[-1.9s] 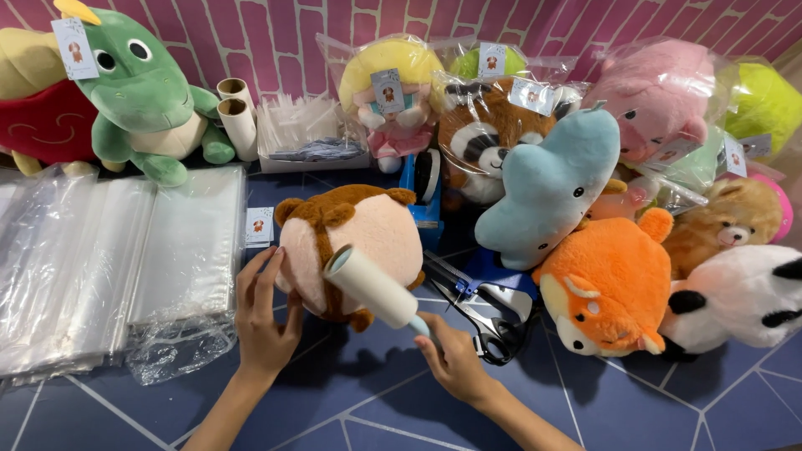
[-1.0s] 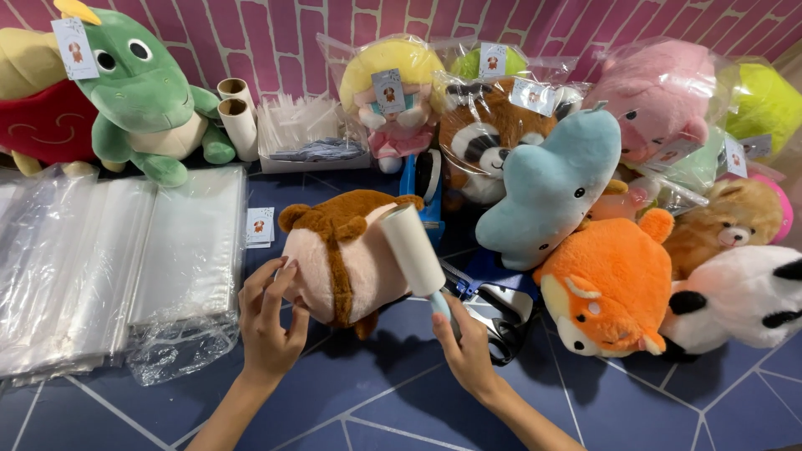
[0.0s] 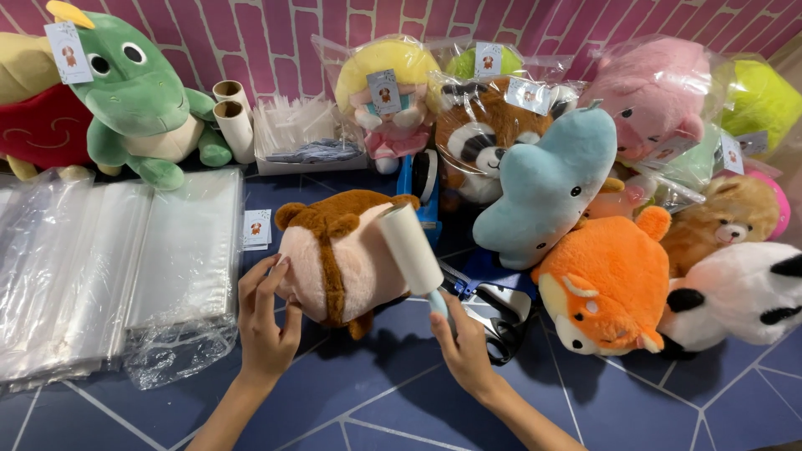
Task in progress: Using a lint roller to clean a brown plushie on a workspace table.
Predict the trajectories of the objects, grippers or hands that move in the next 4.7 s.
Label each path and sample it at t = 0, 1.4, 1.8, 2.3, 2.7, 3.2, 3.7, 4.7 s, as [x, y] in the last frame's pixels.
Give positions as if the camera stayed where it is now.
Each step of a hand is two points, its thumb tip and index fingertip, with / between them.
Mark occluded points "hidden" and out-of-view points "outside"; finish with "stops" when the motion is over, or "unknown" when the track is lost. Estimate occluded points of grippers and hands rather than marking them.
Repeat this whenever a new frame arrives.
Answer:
brown and pink plushie: [343, 257] [343, 240] [341, 239] [338, 240] [339, 240] [343, 241] [344, 241] [340, 246]
lint roller with blue handle: [414, 257] [374, 291] [372, 290] [412, 258] [435, 245] [394, 277] [357, 310] [413, 259]
left hand: [288, 295]/[286, 264] [275, 277]/[263, 248] [271, 277]/[264, 249] [268, 278]/[264, 248] [269, 277]/[262, 245] [272, 280]/[263, 247] [279, 276]/[265, 247] [282, 278]/[268, 248]
right hand: [436, 315]/[430, 293] [414, 341]/[412, 320] [409, 341]/[407, 319] [429, 320]/[424, 297] [446, 307]/[436, 287] [427, 331]/[419, 313] [405, 349]/[399, 328] [427, 323]/[423, 303]

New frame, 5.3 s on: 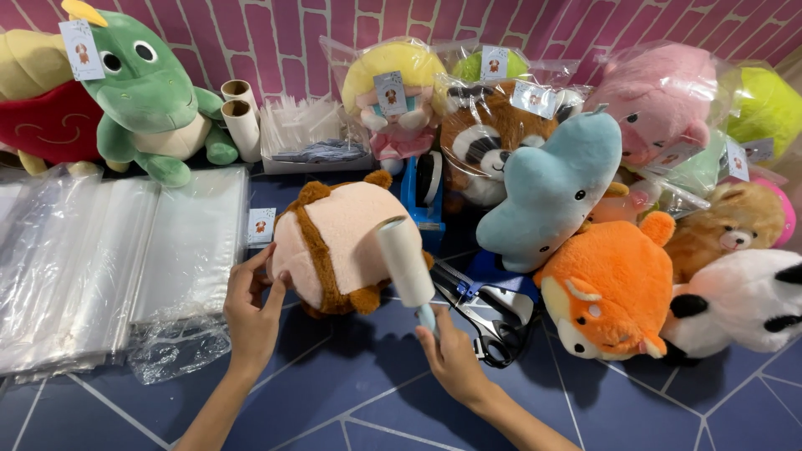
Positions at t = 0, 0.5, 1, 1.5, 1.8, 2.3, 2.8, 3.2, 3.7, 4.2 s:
lint roller with blue handle: [409, 268] [426, 254] [446, 246] [423, 256] [391, 277] [421, 258] [436, 247] [350, 317] [351, 316] [380, 288]
right hand: [419, 330]/[421, 317] [430, 316]/[430, 305] [448, 308]/[438, 295] [437, 318]/[430, 304] [419, 334]/[417, 319] [432, 318]/[426, 305] [447, 308]/[437, 296] [400, 357]/[397, 336] [400, 355]/[395, 337] [415, 338]/[413, 320]

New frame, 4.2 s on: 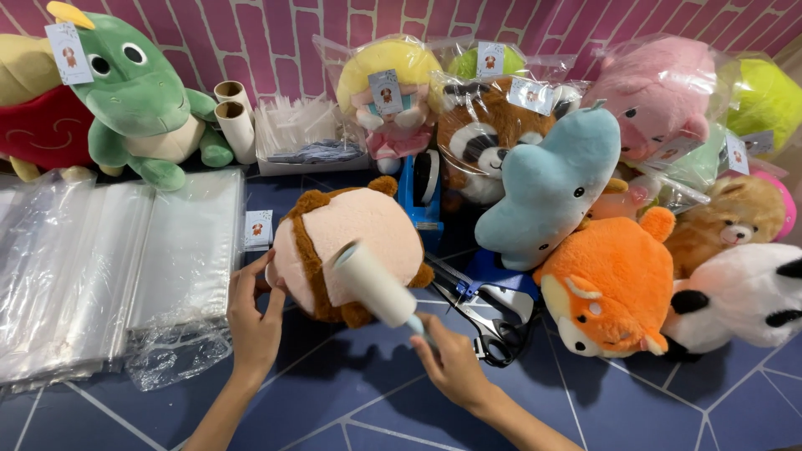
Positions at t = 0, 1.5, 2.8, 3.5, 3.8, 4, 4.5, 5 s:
lint roller with blue handle: [378, 289] [440, 245] [400, 270] [369, 297] [429, 248] [386, 281] [406, 264] [422, 252]
left hand: [279, 283]/[271, 255] [276, 284]/[274, 256] [278, 288]/[274, 259] [283, 286]/[275, 262] [280, 288]/[277, 263] [282, 288]/[278, 265] [286, 291]/[283, 267] [287, 293]/[286, 268]
right hand: [415, 340]/[412, 321] [450, 306]/[435, 295] [426, 327]/[422, 312] [414, 344]/[409, 323] [441, 307]/[433, 301] [419, 336]/[418, 317] [428, 325]/[426, 306] [438, 314]/[435, 293]

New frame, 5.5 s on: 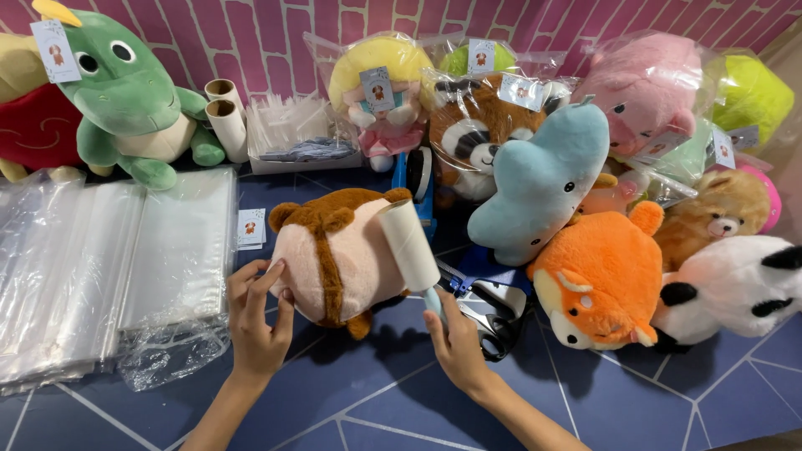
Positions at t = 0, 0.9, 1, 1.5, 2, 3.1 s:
brown and pink plushie: [342, 257] [342, 256] [339, 255] [331, 239] [333, 240] [334, 246]
lint roller with blue handle: [412, 253] [431, 244] [420, 249] [416, 249] [426, 245] [396, 268]
left hand: [281, 290]/[280, 264] [276, 287]/[273, 261] [276, 284]/[271, 259] [276, 278]/[267, 265] [270, 277]/[266, 263] [284, 285]/[275, 265]
right hand: [428, 314]/[425, 294] [443, 306]/[431, 292] [431, 309]/[428, 294] [429, 308]/[424, 293] [439, 306]/[430, 291] [422, 326]/[418, 308]

